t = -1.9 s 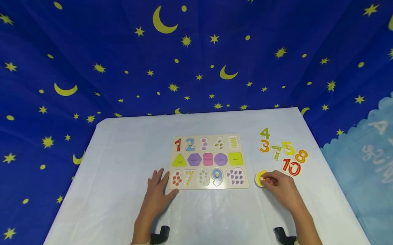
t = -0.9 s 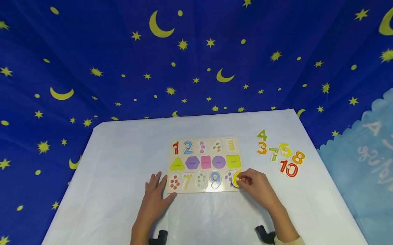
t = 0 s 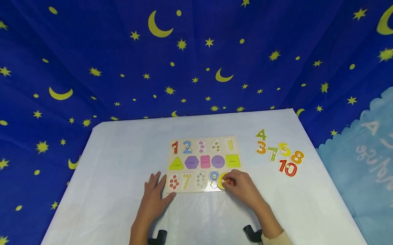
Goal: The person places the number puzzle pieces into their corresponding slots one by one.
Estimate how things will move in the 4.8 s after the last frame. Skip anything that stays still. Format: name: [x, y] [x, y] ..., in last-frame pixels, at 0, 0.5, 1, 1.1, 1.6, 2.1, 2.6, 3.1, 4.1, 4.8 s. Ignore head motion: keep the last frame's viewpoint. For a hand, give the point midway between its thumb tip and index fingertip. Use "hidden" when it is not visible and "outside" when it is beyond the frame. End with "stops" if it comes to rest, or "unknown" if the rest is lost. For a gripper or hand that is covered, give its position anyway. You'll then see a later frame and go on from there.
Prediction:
yellow number 6 puzzle piece: [223, 181] [214, 181] [207, 179] [205, 177] [195, 179] [187, 179] [177, 181] [173, 181] stops
right hand: [221, 184] [212, 183] [206, 180] [204, 179] [194, 179] [186, 180] [176, 182] [172, 182] [178, 178] [199, 170]

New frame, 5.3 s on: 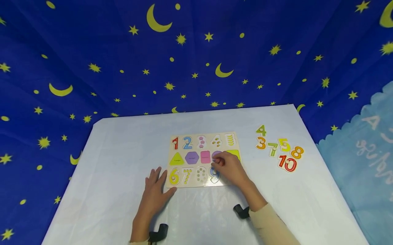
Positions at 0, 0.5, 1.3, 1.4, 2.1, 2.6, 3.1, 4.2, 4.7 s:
orange number 3 puzzle piece: [261, 143] [261, 143] [261, 143] [261, 143] [261, 143] [261, 143] [260, 143] [240, 143] [229, 142]
right hand: [212, 162] [229, 156] [248, 149] [250, 147] [261, 142] [262, 142] [261, 142] [241, 142] [230, 141]

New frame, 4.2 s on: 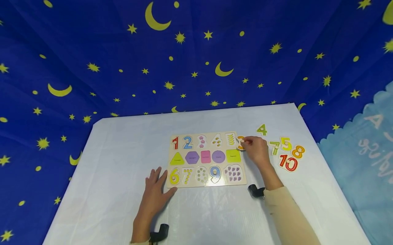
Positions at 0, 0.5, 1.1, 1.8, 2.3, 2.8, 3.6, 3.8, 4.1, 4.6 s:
orange number 3 puzzle piece: [241, 142] [230, 142] [216, 140] [205, 141] stops
right hand: [242, 142] [230, 140] [217, 139] [206, 139] [202, 141] [201, 142] [208, 141] [210, 143] [216, 143] [225, 142]

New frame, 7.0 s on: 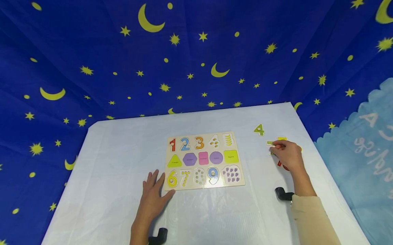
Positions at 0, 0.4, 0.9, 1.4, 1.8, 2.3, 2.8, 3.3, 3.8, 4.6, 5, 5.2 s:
green number 7 puzzle piece: [271, 148] [272, 147] [271, 148] [269, 148] [263, 147] [256, 144] [246, 146] [235, 147] [229, 151] [219, 156] [215, 158] [213, 159]
right hand: [272, 147] [273, 147] [274, 147] [271, 147] [265, 145] [257, 143] [246, 144] [236, 146] [229, 150] [219, 155] [214, 158] [213, 158]

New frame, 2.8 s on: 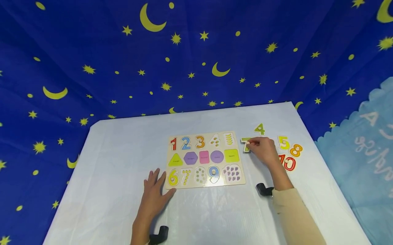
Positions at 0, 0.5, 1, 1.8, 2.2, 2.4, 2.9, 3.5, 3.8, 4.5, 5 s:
green number 7 puzzle piece: [246, 145] [236, 146] [230, 150] [220, 155] [215, 157] [214, 157] [206, 163] [198, 169] [195, 170] [187, 176] [186, 177]
right hand: [247, 144] [237, 146] [230, 149] [219, 154] [215, 157] [213, 157] [206, 163] [198, 169] [194, 171] [187, 175] [186, 177]

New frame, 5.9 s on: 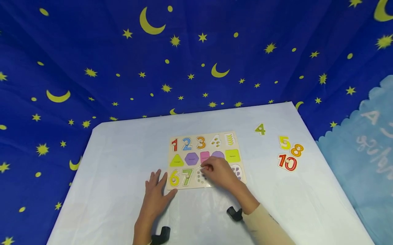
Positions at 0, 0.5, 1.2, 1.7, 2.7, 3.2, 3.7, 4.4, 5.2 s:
red number 10 puzzle piece: [287, 163] [287, 163] [287, 163] [287, 163] [287, 163] [287, 163] [288, 163] [286, 163] [268, 161]
right hand: [200, 169] [217, 166] [238, 163] [251, 161] [280, 159] [286, 161] [287, 161] [286, 162] [269, 160]

